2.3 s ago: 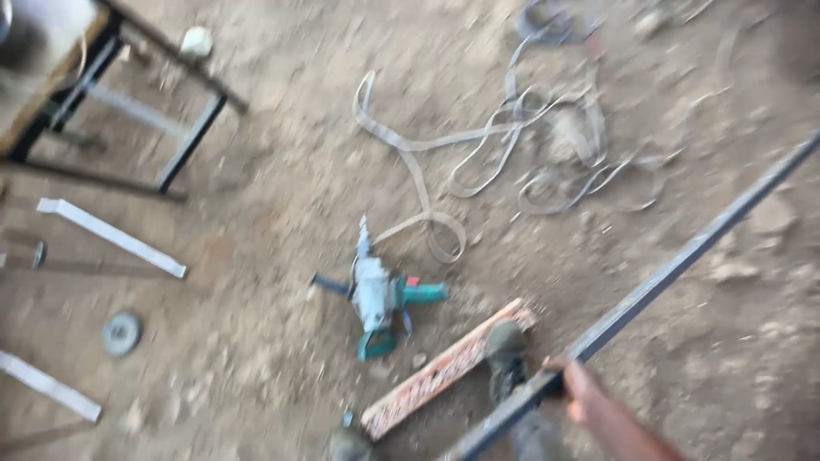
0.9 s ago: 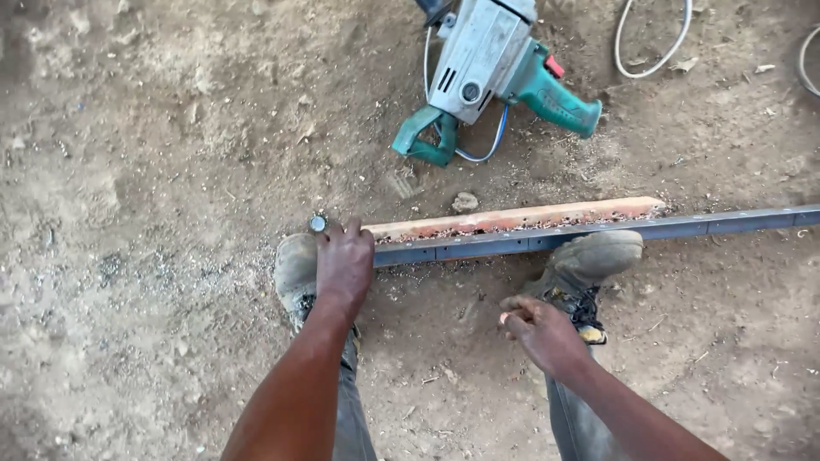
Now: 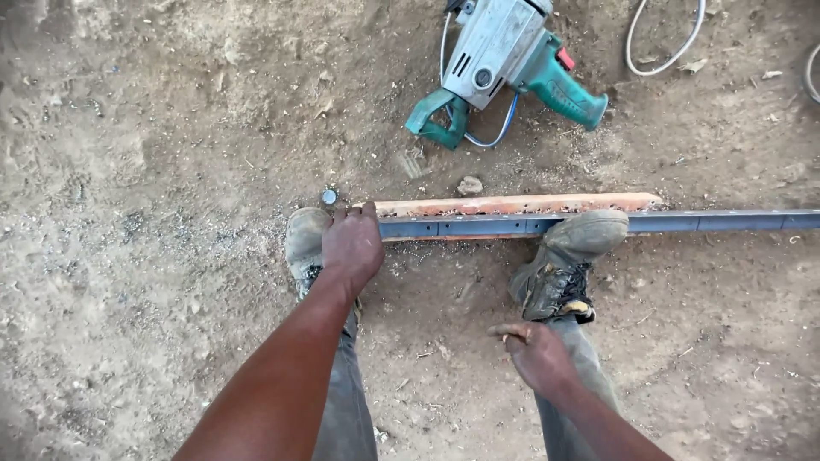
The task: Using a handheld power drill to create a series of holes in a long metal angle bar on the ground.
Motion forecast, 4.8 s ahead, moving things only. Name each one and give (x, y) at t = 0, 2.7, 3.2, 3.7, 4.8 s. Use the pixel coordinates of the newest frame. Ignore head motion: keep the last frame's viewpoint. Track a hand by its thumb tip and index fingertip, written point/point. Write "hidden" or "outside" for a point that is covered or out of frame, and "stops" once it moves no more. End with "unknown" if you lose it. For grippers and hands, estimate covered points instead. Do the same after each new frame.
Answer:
grey and green corded power drill: (496, 54) (396, 346) (390, 353) (410, 351) (430, 335)
long dark metal angle bar: (634, 223) (575, 221) stops
right hand: (507, 338)/(489, 334) (472, 352)/(436, 300) (455, 355)/(419, 300) (459, 350)/(422, 294) (446, 322)/(422, 277)

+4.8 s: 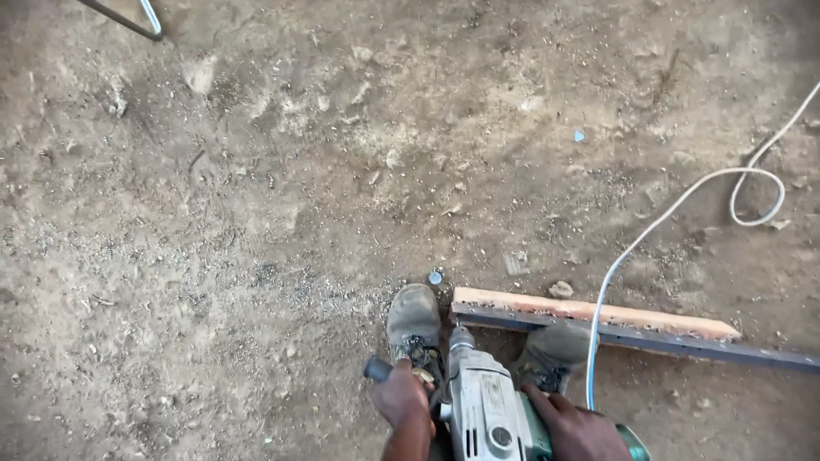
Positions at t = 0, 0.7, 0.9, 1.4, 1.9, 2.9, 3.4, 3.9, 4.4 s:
grey and green corded power drill: (488, 412) (478, 393) (478, 396) (477, 388) (479, 392) (469, 385) (475, 384) (480, 404) (521, 439)
left hand: (402, 358)/(393, 369) (401, 366)/(390, 381) (403, 368)/(405, 381) (401, 362)/(394, 380) (400, 365)/(398, 379) (400, 358)/(405, 374) (406, 351)/(406, 352) (409, 362)/(412, 367) (456, 378)/(449, 387)
right hand: (546, 423)/(525, 375) (522, 435)/(518, 381) (525, 435)/(519, 382) (522, 427)/(520, 376) (520, 430)/(517, 379) (519, 421)/(511, 375) (535, 411)/(519, 366) (535, 448)/(520, 389) outside/(561, 416)

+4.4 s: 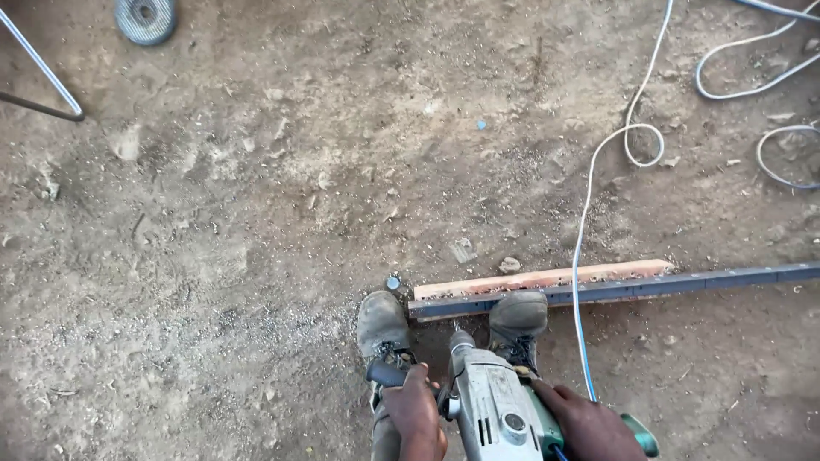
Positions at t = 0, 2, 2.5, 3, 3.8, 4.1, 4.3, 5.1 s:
grey and green corded power drill: (496, 407) hidden (477, 411) (467, 436) (439, 413) (435, 413) (430, 409) (434, 398)
long dark metal angle bar: (621, 289) (544, 289) (544, 293) (551, 291) (569, 295) stops
right hand: (561, 431)/(530, 378) (442, 296)/(428, 318) (509, 387)/(504, 379) (479, 302)/(463, 317) (500, 330)/(492, 342) (510, 364)/(506, 372) (514, 369)/(512, 373) (498, 395)/(490, 382)

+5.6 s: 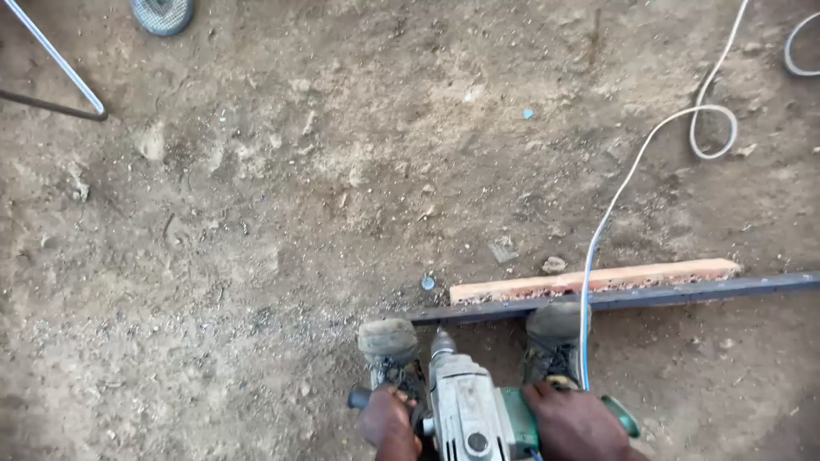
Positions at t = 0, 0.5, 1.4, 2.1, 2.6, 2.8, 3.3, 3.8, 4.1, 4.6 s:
grey and green corded power drill: (468, 414) (465, 412) (466, 412) (470, 401) (460, 396) (480, 410) (492, 423) (488, 419) (479, 411) (481, 401)
left hand: (387, 384)/(391, 389) (384, 382)/(386, 386) (387, 384)/(387, 385) (395, 383)/(385, 378) (402, 370)/(407, 375) (400, 391)/(408, 396) (413, 381)/(411, 382) (418, 377)/(417, 374) (401, 384)/(416, 385) (394, 373)/(404, 378)
right hand: (539, 418)/(529, 401) (536, 420)/(526, 402) (537, 423)/(526, 404) (546, 414)/(535, 395) (541, 413)/(530, 390) (539, 440)/(530, 406) (563, 443)/(549, 416) (559, 438)/(550, 416) (543, 437)/(543, 410) (534, 431)/(540, 404)

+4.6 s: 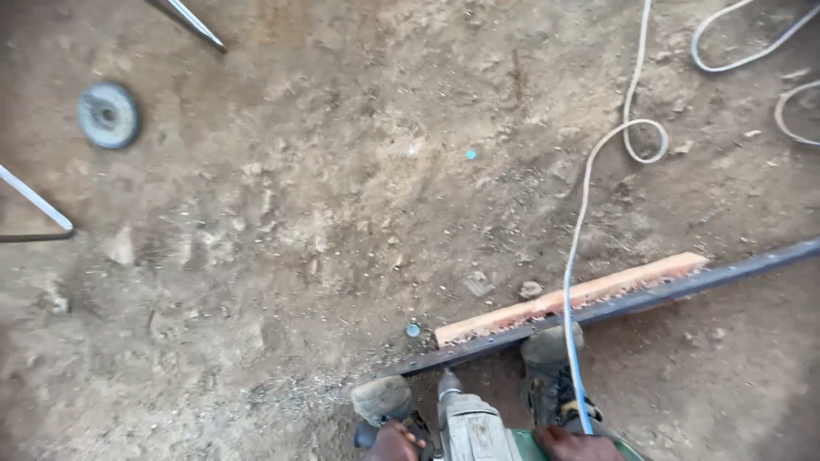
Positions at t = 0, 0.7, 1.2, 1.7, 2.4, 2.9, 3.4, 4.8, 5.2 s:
grey and green corded power drill: (477, 435) (472, 431) (476, 434) (478, 437) (469, 427) (515, 458) (559, 449) (542, 414) (568, 415)
left hand: (391, 419)/(401, 424) (407, 425)/(410, 433) (400, 418)/(407, 421) (389, 416)/(387, 414) (411, 431)/(408, 426) (437, 422)/(434, 432) (485, 400)/(478, 401) (461, 405)/(473, 411) (483, 403)/(494, 406)
right hand: outside/(529, 431) outside/(532, 433) (536, 453)/(530, 427) (542, 446)/(527, 429) (545, 430)/(527, 415) outside/(572, 454) outside/(610, 439) (619, 429)/(616, 409) (624, 435)/(621, 412)

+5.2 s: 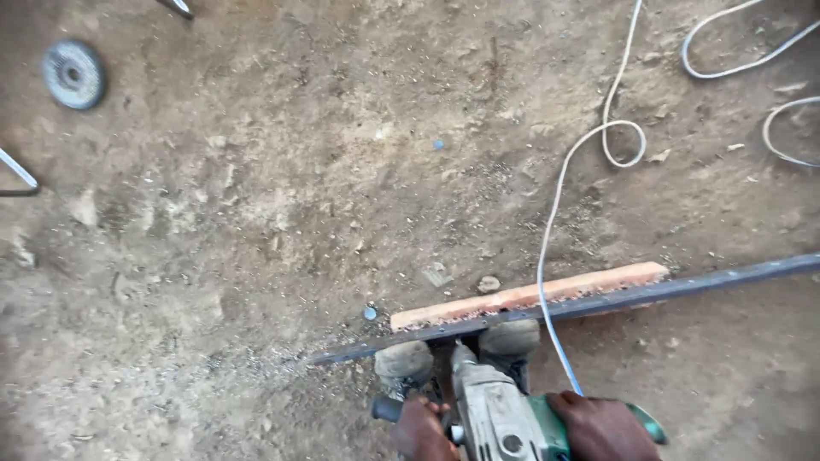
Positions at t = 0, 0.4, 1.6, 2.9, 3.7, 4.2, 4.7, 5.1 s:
grey and green corded power drill: (497, 419) (484, 422) (479, 412) (506, 452) (505, 424) (505, 417) (507, 417) (501, 412)
left hand: (419, 401)/(427, 405) (418, 401)/(427, 402) (422, 404)/(424, 409) (437, 406)/(441, 413) (433, 395)/(440, 396) (432, 406)/(442, 409) (440, 416)/(450, 419) (435, 405)/(443, 407)
right hand: (547, 443)/(550, 421) (546, 438)/(545, 418) (553, 421)/(545, 411) outside/(551, 441) (550, 447)/(549, 418) (564, 436)/(564, 413) (576, 444)/(574, 424) (570, 428)/(566, 410)

